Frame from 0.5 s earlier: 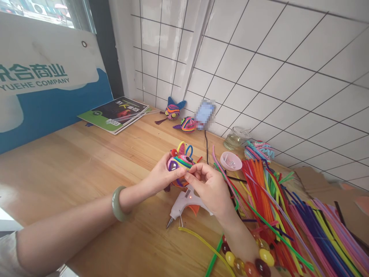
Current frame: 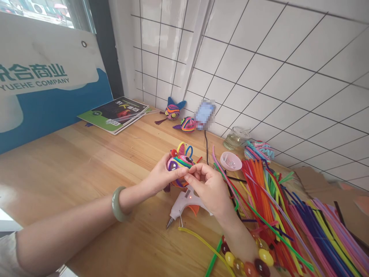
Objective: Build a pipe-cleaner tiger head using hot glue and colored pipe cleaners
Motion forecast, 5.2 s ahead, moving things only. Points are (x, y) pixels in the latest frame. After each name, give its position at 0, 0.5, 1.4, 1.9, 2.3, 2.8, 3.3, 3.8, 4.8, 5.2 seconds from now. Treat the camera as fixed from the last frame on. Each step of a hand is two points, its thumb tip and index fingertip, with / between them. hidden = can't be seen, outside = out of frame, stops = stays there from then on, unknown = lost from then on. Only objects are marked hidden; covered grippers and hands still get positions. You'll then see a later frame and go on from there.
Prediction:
left hand: (189, 169)/(182, 160) (188, 166)/(184, 160) (174, 150)/(188, 160) (170, 146)/(192, 158) (171, 146)/(191, 159) (171, 146)/(190, 156) (174, 153)/(186, 159) (188, 168)/(185, 158) (172, 150)/(188, 160) (183, 163)/(190, 158)
right hand: (184, 172)/(188, 176) (188, 170)/(189, 172) (186, 173)/(189, 174) (186, 173)/(189, 174) (186, 174)/(189, 174) (186, 174)/(189, 174) (186, 174)/(189, 174) (186, 174)/(189, 175) (187, 173)/(190, 173) (196, 169)/(199, 169)

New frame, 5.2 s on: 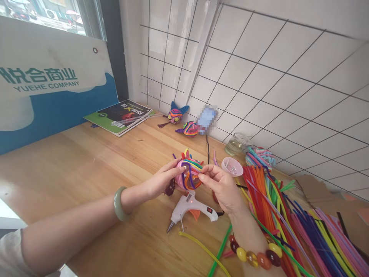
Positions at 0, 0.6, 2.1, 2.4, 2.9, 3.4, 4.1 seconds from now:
multicolored pipe-cleaner tiger head with yellow ears: (188, 172) (187, 172) (187, 171) (187, 171) (187, 170) (187, 165) (187, 162)
left hand: (186, 167)/(193, 162) (187, 170)/(190, 162) (183, 165)/(188, 159) (183, 165)/(188, 159) (183, 165)/(188, 159) (180, 162)/(185, 152) (179, 166)/(180, 149)
right hand: (198, 173)/(201, 173) (196, 174)/(198, 174) (197, 171)/(200, 172) (196, 172)/(199, 172) (194, 171)/(200, 172) (201, 167)/(202, 167) (194, 169)/(201, 159)

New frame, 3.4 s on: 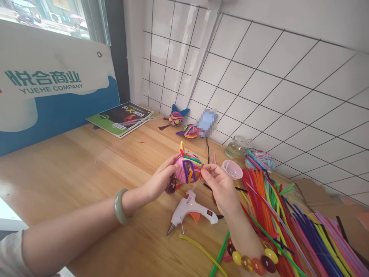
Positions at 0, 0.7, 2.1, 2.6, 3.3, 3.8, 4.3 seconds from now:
multicolored pipe-cleaner tiger head with yellow ears: (188, 168) (188, 164) (210, 167) (195, 192) (189, 194) (205, 165) (207, 164)
left hand: (181, 164)/(186, 154) (180, 168)/(181, 151) (180, 166)/(187, 162) (180, 157)/(187, 159) (186, 172)/(199, 172) (170, 148)/(168, 146) (183, 165)/(180, 160)
right hand: (202, 169)/(202, 169) (195, 172)/(201, 161) (219, 170)/(215, 155) (209, 181)/(193, 169) (199, 188)/(192, 165) (211, 173)/(220, 151) (207, 173)/(227, 151)

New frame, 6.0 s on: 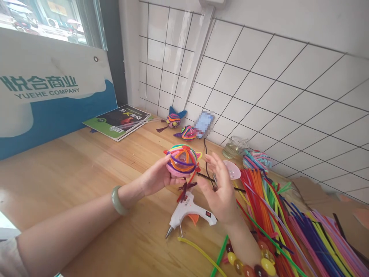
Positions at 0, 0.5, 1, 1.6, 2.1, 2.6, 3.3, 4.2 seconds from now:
multicolored pipe-cleaner tiger head with yellow ears: (182, 161) (179, 158) (188, 169) (186, 167) (187, 168) (186, 167) (189, 172) (189, 172)
left hand: (173, 155)/(188, 162) (169, 154)/(186, 156) (186, 174)/(186, 173) (181, 167)/(191, 166) (185, 170)/(190, 169) (183, 169)/(189, 169) (185, 173)/(189, 171) (187, 180)/(192, 171)
right hand: (199, 177)/(211, 155) (194, 200)/(196, 204) (193, 184)/(194, 186) (252, 164)/(250, 167) (196, 180)/(193, 181) (253, 164)/(247, 169) (203, 177)/(201, 181) (194, 176)/(202, 159)

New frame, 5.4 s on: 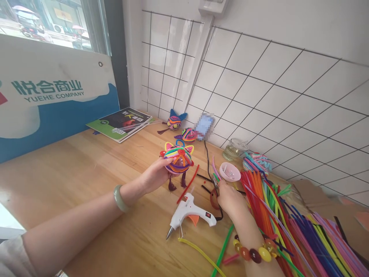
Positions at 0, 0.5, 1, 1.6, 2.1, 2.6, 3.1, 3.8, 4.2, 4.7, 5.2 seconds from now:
multicolored pipe-cleaner tiger head with yellow ears: (178, 159) (177, 160) (178, 160) (178, 161) (178, 162) (179, 162) (180, 162) (179, 163) (180, 163) (183, 167) (184, 168)
red-handled scissors: (217, 190) (219, 173) (231, 173) (190, 177) (187, 177) (188, 178) (187, 177) (186, 177) (216, 174) (211, 198) (211, 198)
left hand: (174, 158)/(182, 157) (176, 160)/(182, 155) (174, 159)/(182, 158) (180, 161)/(186, 155) (181, 166)/(183, 161) (181, 166)/(185, 160) (183, 166)/(186, 156) (183, 167)/(185, 161) (182, 164)/(186, 157) (186, 172)/(190, 165) (191, 177)/(192, 169)
right hand: (227, 195)/(219, 190) (227, 178)/(221, 167) (234, 175)/(230, 166) (192, 183)/(194, 173) (191, 183)/(192, 171) (192, 184)/(192, 172) (191, 184)/(192, 175) (190, 183)/(190, 176) (217, 178)/(218, 171) (207, 177)/(208, 171) (193, 176)/(201, 168)

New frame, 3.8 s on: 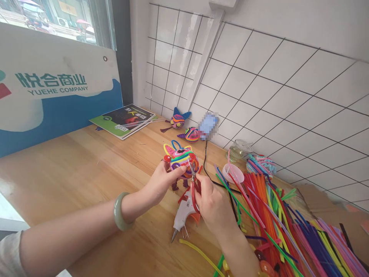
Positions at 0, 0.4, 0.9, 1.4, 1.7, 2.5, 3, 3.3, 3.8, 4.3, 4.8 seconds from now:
multicolored pipe-cleaner tiger head with yellow ears: (183, 162) (185, 163) (188, 167) (189, 168) (190, 168) (187, 163) (181, 156) (182, 159) (182, 160) (183, 164) (184, 170)
white hot glue gun: (187, 209) (187, 209) (187, 209) (187, 209) (187, 209) (190, 209) (203, 186) (223, 173) (225, 170) (232, 166) (222, 167)
red-handled scissors: (194, 178) (223, 177) (220, 201) stops
left hand: (188, 167)/(189, 161) (187, 164)/(191, 157) (191, 173)/(195, 165) (196, 178)/(197, 170) (196, 178)/(196, 171) (182, 160)/(190, 161) (175, 153)/(184, 154) (177, 155)/(185, 154) (181, 158)/(187, 155) (182, 159)/(188, 161) (184, 160)/(178, 162)
right hand: (195, 184)/(194, 177) (221, 179)/(223, 173) (211, 178)/(212, 172) (198, 177)/(205, 169) (196, 177)/(205, 170) (198, 220)/(197, 213) (206, 199)/(204, 198) (226, 177)/(215, 185) (223, 176)/(224, 172) (224, 172)/(221, 172) (211, 171)/(209, 171)

